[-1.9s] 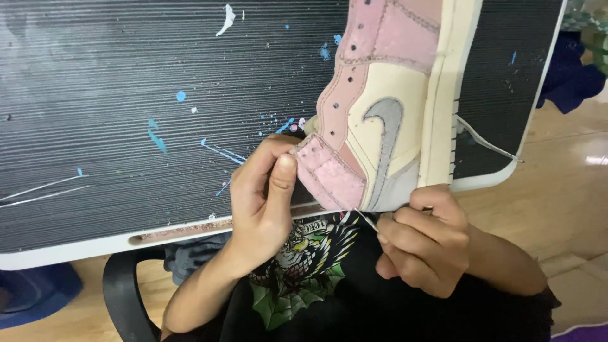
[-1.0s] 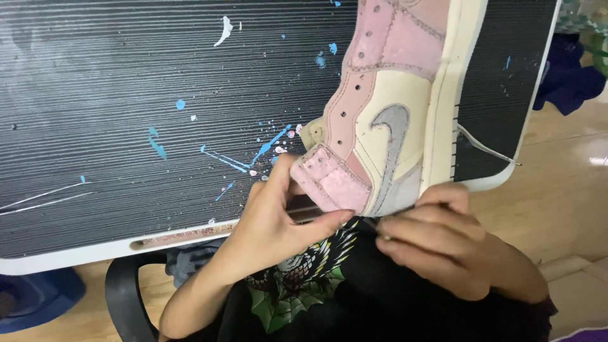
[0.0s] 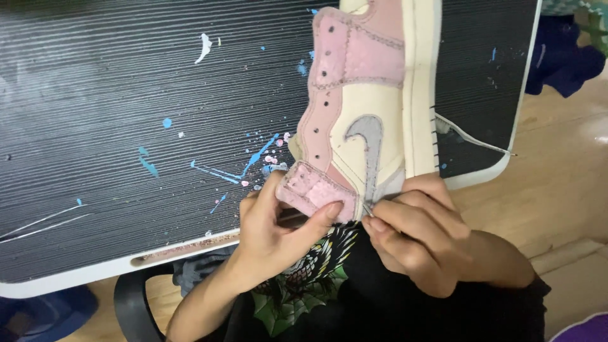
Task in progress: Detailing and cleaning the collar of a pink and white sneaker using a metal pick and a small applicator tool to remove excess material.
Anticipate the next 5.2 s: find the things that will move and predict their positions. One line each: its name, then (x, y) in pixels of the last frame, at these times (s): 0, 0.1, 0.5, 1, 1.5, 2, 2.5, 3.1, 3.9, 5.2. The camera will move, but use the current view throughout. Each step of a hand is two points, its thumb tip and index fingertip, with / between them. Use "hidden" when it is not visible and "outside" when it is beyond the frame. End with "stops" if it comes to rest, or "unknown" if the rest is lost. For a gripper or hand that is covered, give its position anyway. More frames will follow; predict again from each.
right hand: (372, 222)/(389, 233) (370, 223)/(390, 236) (366, 220)/(379, 229) (366, 222)/(386, 239) (365, 223)/(384, 236) (363, 224)/(376, 229) (364, 225)/(378, 230) (367, 227)/(382, 234) (365, 223)/(387, 239) (368, 228)/(395, 250)

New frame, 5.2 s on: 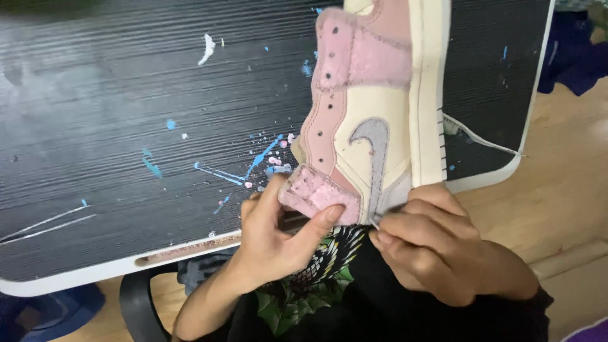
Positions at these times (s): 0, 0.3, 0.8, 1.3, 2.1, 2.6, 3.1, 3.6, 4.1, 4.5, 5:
thin metal pick: (375, 223) (367, 234) (361, 235) stops
right hand: (372, 232)/(399, 255) (370, 244)/(401, 265) (364, 244)/(392, 265) (364, 246)/(385, 261) (363, 243)/(385, 261) (367, 252)/(377, 258) (365, 245)/(380, 260) (363, 245)/(377, 259) (366, 246)/(385, 261) stops

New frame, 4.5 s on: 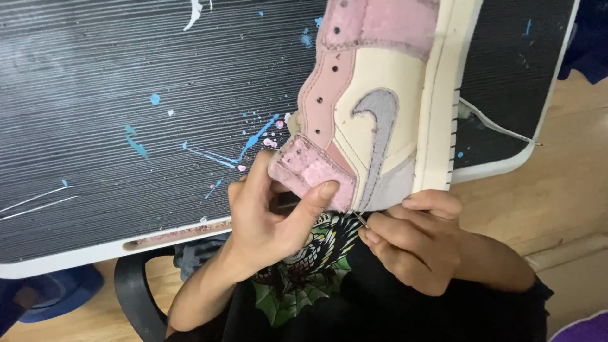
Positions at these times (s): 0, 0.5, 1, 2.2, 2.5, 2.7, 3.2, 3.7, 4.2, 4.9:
right hand: (366, 232)/(385, 253) (368, 233)/(381, 252) (367, 230)/(384, 253) (356, 230)/(383, 252) (359, 232)/(381, 250) (357, 231)/(381, 249) (358, 233)/(382, 248) (357, 232)/(373, 246) (356, 232)/(371, 245) (361, 230)/(380, 249)

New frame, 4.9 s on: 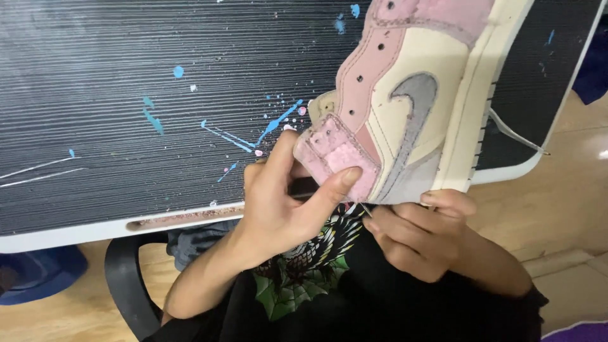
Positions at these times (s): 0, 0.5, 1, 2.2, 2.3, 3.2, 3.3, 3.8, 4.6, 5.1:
pink and white high-top sneaker: (418, 80) (412, 79) (414, 81) (413, 81) (415, 82) (415, 80) (410, 78) (409, 80) (480, 127) (422, 125)
thin metal pick: (368, 212) (369, 213) (373, 214) (366, 216) (366, 216) (369, 213) (370, 213) (370, 213) (491, 274) (491, 302)
left hand: (352, 175)/(310, 176) (352, 173)/(311, 174) (352, 172)/(315, 171) (351, 175)/(316, 172) (352, 175)/(315, 172) (353, 188)/(314, 165) (356, 201)/(314, 155) (351, 205)/(306, 115) (427, 249)/(444, 224) (353, 240)/(300, 134)
right hand: (375, 223)/(392, 243) (375, 226)/(388, 240) (377, 226)/(390, 240) (369, 227)/(379, 242) (369, 227)/(383, 244) (370, 222)/(397, 244) (375, 225)/(397, 243) (376, 223)/(406, 247) (439, 262)/(433, 248) (435, 293)/(428, 274)

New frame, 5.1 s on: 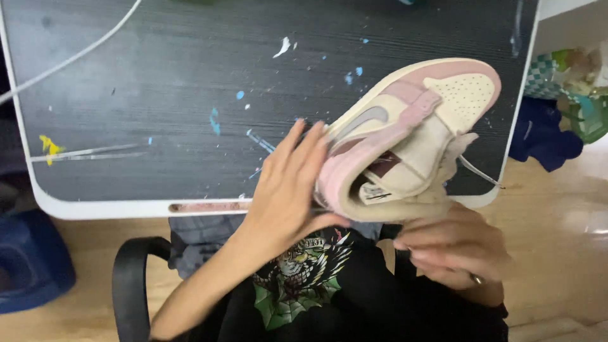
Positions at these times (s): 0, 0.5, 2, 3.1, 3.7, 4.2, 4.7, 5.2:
pink and white high-top sneaker: (404, 138) (358, 199) (320, 228) (320, 217) stops
thin metal pick: (456, 270) (493, 305) (404, 230) (410, 242) (406, 245) (405, 246) (407, 241) (408, 247)
left hand: (352, 228)/(320, 138) (318, 285)/(194, 213) (314, 169)/(306, 153) (307, 167)/(297, 148) stops
right hand: (415, 268)/(410, 251) (447, 281)/(460, 283) (363, 233)/(382, 233) (364, 241)/(387, 243) (362, 244)/(382, 242) (364, 245)/(392, 247) (369, 245)/(395, 247) (372, 250)/(393, 252)

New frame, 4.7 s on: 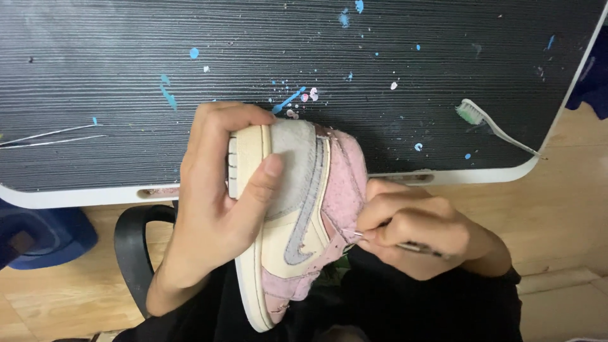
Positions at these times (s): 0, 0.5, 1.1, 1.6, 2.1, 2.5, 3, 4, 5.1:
pink and white high-top sneaker: (293, 215) (293, 218) (293, 216) (294, 215) (293, 217) (292, 218) (283, 219) (225, 313) (303, 105)
thin metal pick: (407, 245) (407, 252) (406, 252) (407, 252) (417, 245) (406, 255) (416, 273) (441, 319) (418, 250)
left hand: (278, 157)/(270, 127) (279, 160)/(270, 127) (278, 160)/(270, 127) (274, 161)/(266, 126) (279, 164)/(272, 128) (277, 164)/(270, 128) (274, 165)/(273, 126) outside/(108, 277) (330, 248)/(281, 278)
right hand: (359, 246)/(391, 252) (363, 252)/(387, 256) (363, 256)/(386, 257) (358, 247)/(381, 247) (357, 246)/(380, 247) (355, 251)/(372, 250) (321, 269)/(325, 268) (407, 315)/(432, 317) (373, 248)/(386, 241)

